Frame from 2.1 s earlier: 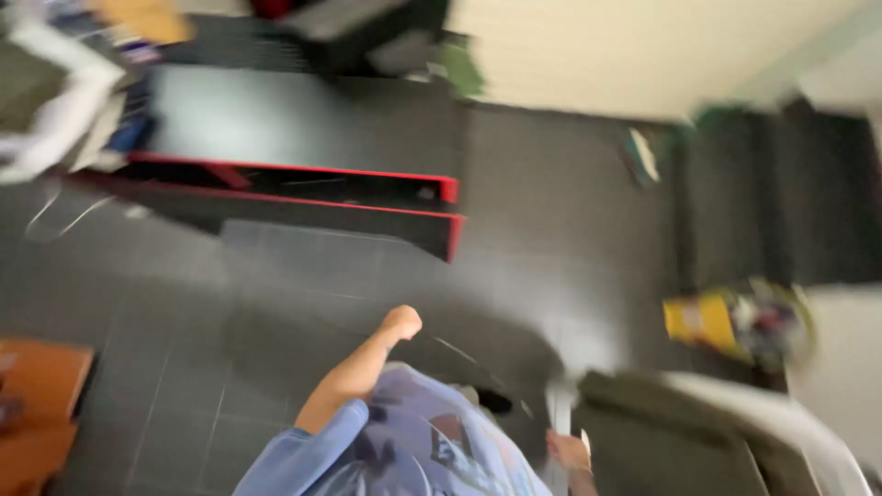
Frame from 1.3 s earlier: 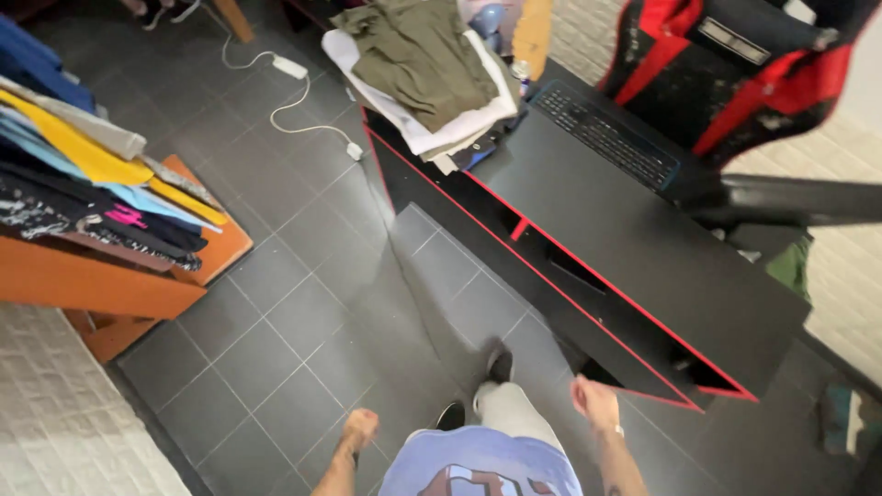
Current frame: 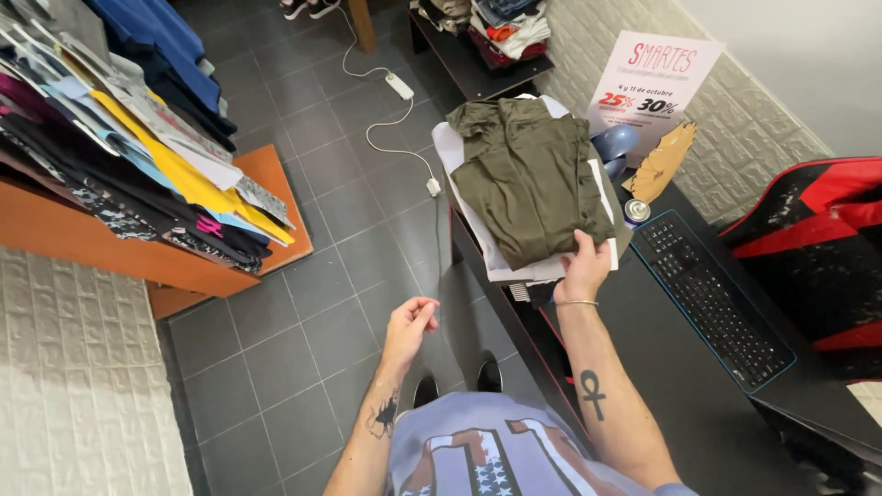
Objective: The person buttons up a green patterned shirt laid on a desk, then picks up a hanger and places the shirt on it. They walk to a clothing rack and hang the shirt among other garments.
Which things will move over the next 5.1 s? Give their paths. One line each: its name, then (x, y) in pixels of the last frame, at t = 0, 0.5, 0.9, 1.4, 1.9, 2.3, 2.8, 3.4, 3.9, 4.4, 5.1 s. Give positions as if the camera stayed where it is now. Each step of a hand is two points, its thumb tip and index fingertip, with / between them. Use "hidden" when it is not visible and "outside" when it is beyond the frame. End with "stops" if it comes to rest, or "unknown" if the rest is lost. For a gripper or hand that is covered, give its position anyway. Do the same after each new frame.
olive green leaf-patterned shirt: (531, 179) (508, 166) (348, 250) (349, 269) (347, 256) (321, 293) (347, 352) (362, 339) (340, 296) (343, 282) (425, 330)
left hand: (430, 305)/(438, 303) (399, 289)/(408, 288) (334, 264)/(345, 249) (318, 296)/(341, 293) (284, 313)/(299, 303) (251, 313)/(298, 325) (332, 327)/(322, 327) (289, 324)/(297, 314) (222, 307)/(223, 293) (246, 297)/(246, 272) (353, 298)/(348, 295)
right hand: (573, 226)/(586, 224) (514, 175)/(542, 162) (362, 372)/(370, 371) (340, 280)/(340, 212) (375, 188)/(358, 165) (323, 252)/(297, 241) (317, 388)/(312, 365) (395, 295)/(381, 274) (396, 241)/(382, 229) (392, 249)/(383, 236) (476, 382)/(499, 387)

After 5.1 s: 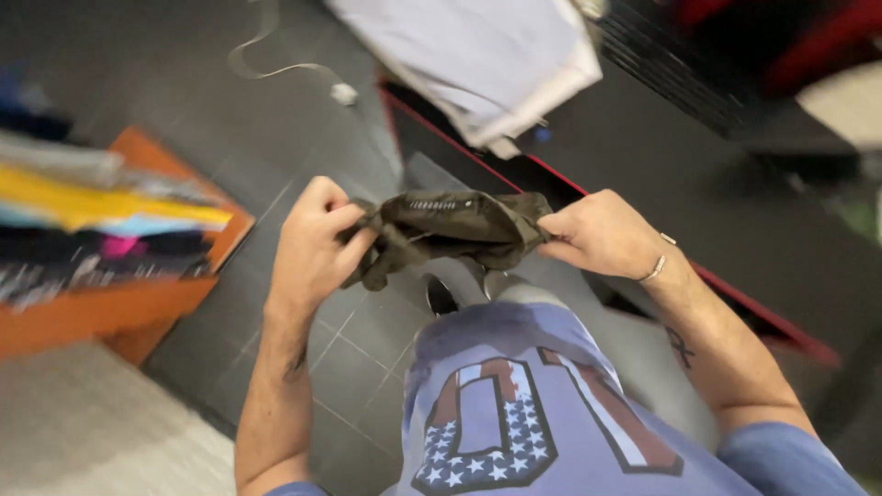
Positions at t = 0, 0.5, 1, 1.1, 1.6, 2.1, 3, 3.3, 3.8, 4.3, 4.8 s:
olive green leaf-patterned shirt: (448, 231) (643, 239) (722, 121) (674, 136) (608, 176) (634, 167) (625, 170) (625, 170) (628, 166) (637, 170) (627, 170)
left hand: (370, 230)/(363, 230) (573, 191)/(559, 200) outside (711, 21)/outside (610, 193)/(589, 182) (651, 102)/(637, 113) outside (854, 322)/(817, 343) (560, 230)/(545, 227) (535, 218)/(535, 228) (552, 224)/(544, 224)
right hand: (539, 250)/(564, 242) (827, 260)/(826, 277) unknown

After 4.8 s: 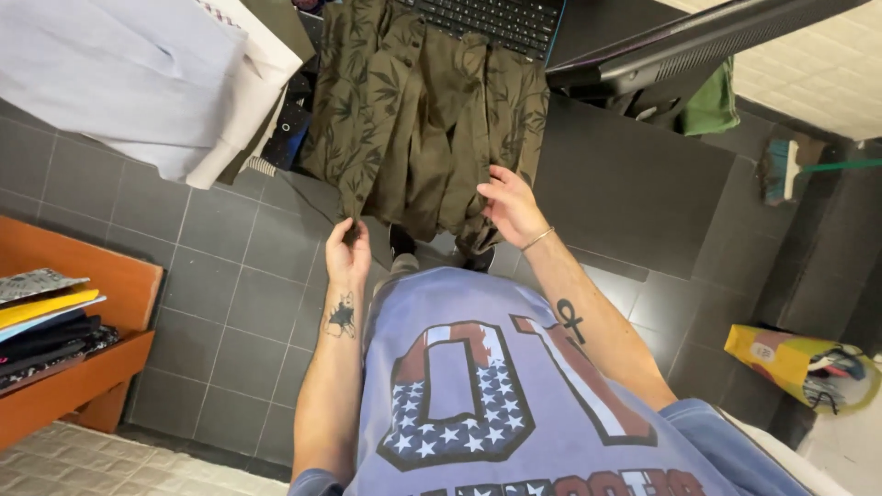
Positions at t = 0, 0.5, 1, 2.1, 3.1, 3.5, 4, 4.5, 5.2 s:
left hand: (350, 218)/(344, 220) (388, 212)/(387, 211) (406, 210)/(392, 192) (436, 205)/(409, 184) (435, 197)/(409, 176) (437, 202)/(417, 176) (431, 201)/(408, 178) (431, 197)/(406, 178) (433, 191)/(406, 172)
right hand: (480, 186)/(484, 172) (480, 183)/(486, 177) (490, 207)/(490, 202) (444, 205)/(447, 201) (440, 205)/(448, 193) stops

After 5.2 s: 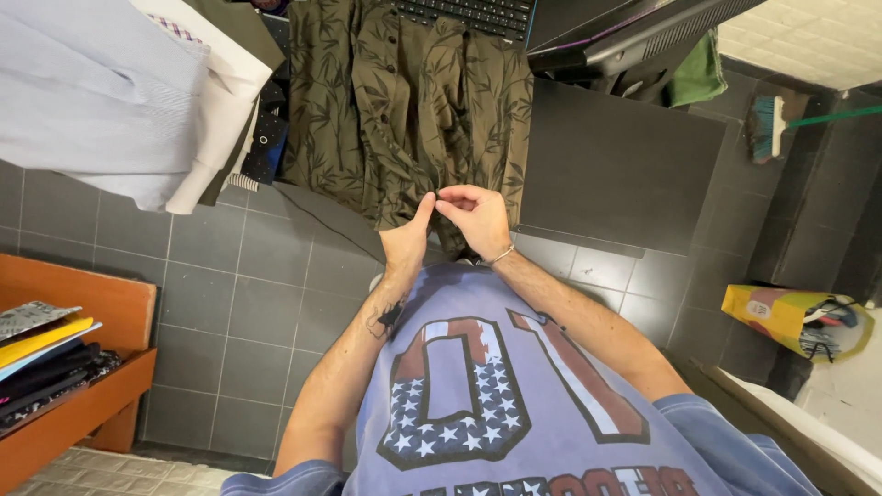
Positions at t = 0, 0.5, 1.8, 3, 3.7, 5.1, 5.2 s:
left hand: (426, 193)/(396, 175) (433, 201)/(411, 181) (442, 208)/(432, 191) (443, 197)/(409, 179) (440, 193)/(441, 209) (452, 196)/(437, 193) (455, 192)/(433, 186)
right hand: (436, 206)/(441, 191) (442, 202)/(448, 190) (449, 209)/(452, 191) (449, 209)/(454, 191) (450, 208)/(442, 179) (457, 214)/(450, 208) (457, 212)/(450, 206)

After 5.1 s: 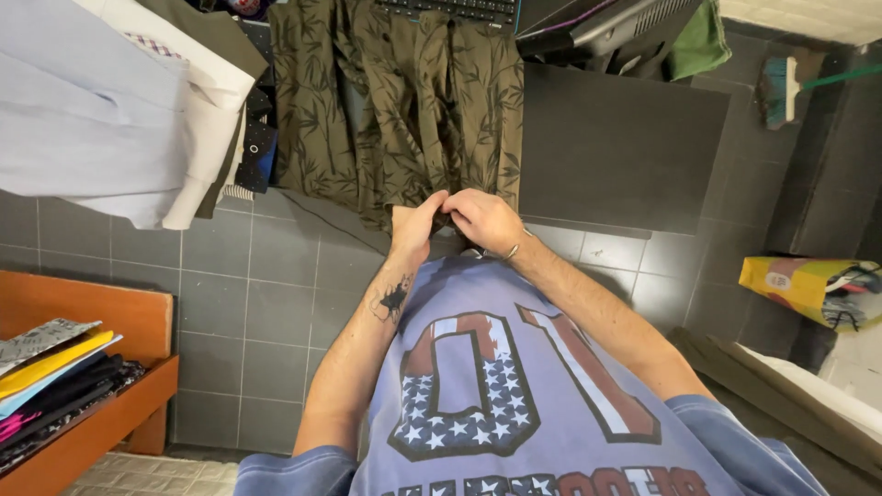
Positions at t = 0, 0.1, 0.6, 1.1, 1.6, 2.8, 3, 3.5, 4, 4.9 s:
left hand: (447, 193)/(432, 190) (449, 189)/(427, 184) (444, 191)/(417, 175) (451, 202)/(425, 185) (451, 199)/(426, 176) (420, 213)/(418, 224) (408, 173)/(391, 169) (402, 171)/(400, 170) (413, 175)/(405, 169) (415, 174)/(405, 168)
right hand: (454, 211)/(446, 205) (454, 209)/(445, 204) (459, 203)/(458, 198) (461, 205)/(461, 203) (462, 204)/(461, 209) (420, 174)/(438, 149) (438, 166)/(441, 151) (420, 184)/(440, 166) (418, 206)/(438, 175) (437, 171)/(440, 173)

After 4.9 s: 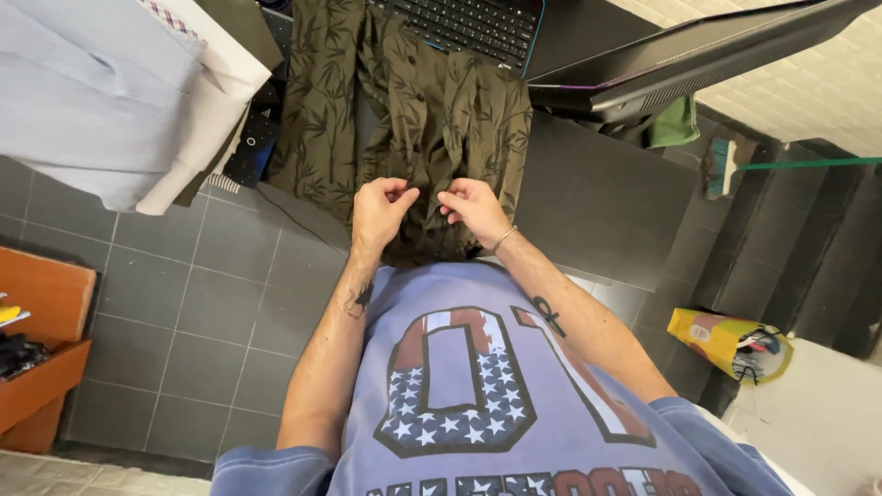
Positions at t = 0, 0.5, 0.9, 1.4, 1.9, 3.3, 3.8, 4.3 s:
left hand: (417, 194)/(406, 186) (428, 196)/(415, 190) (427, 197)/(418, 199) (430, 195)/(418, 195) (428, 196)/(419, 206) (438, 185)/(428, 186) (433, 185)/(428, 184) (434, 188)/(427, 191)

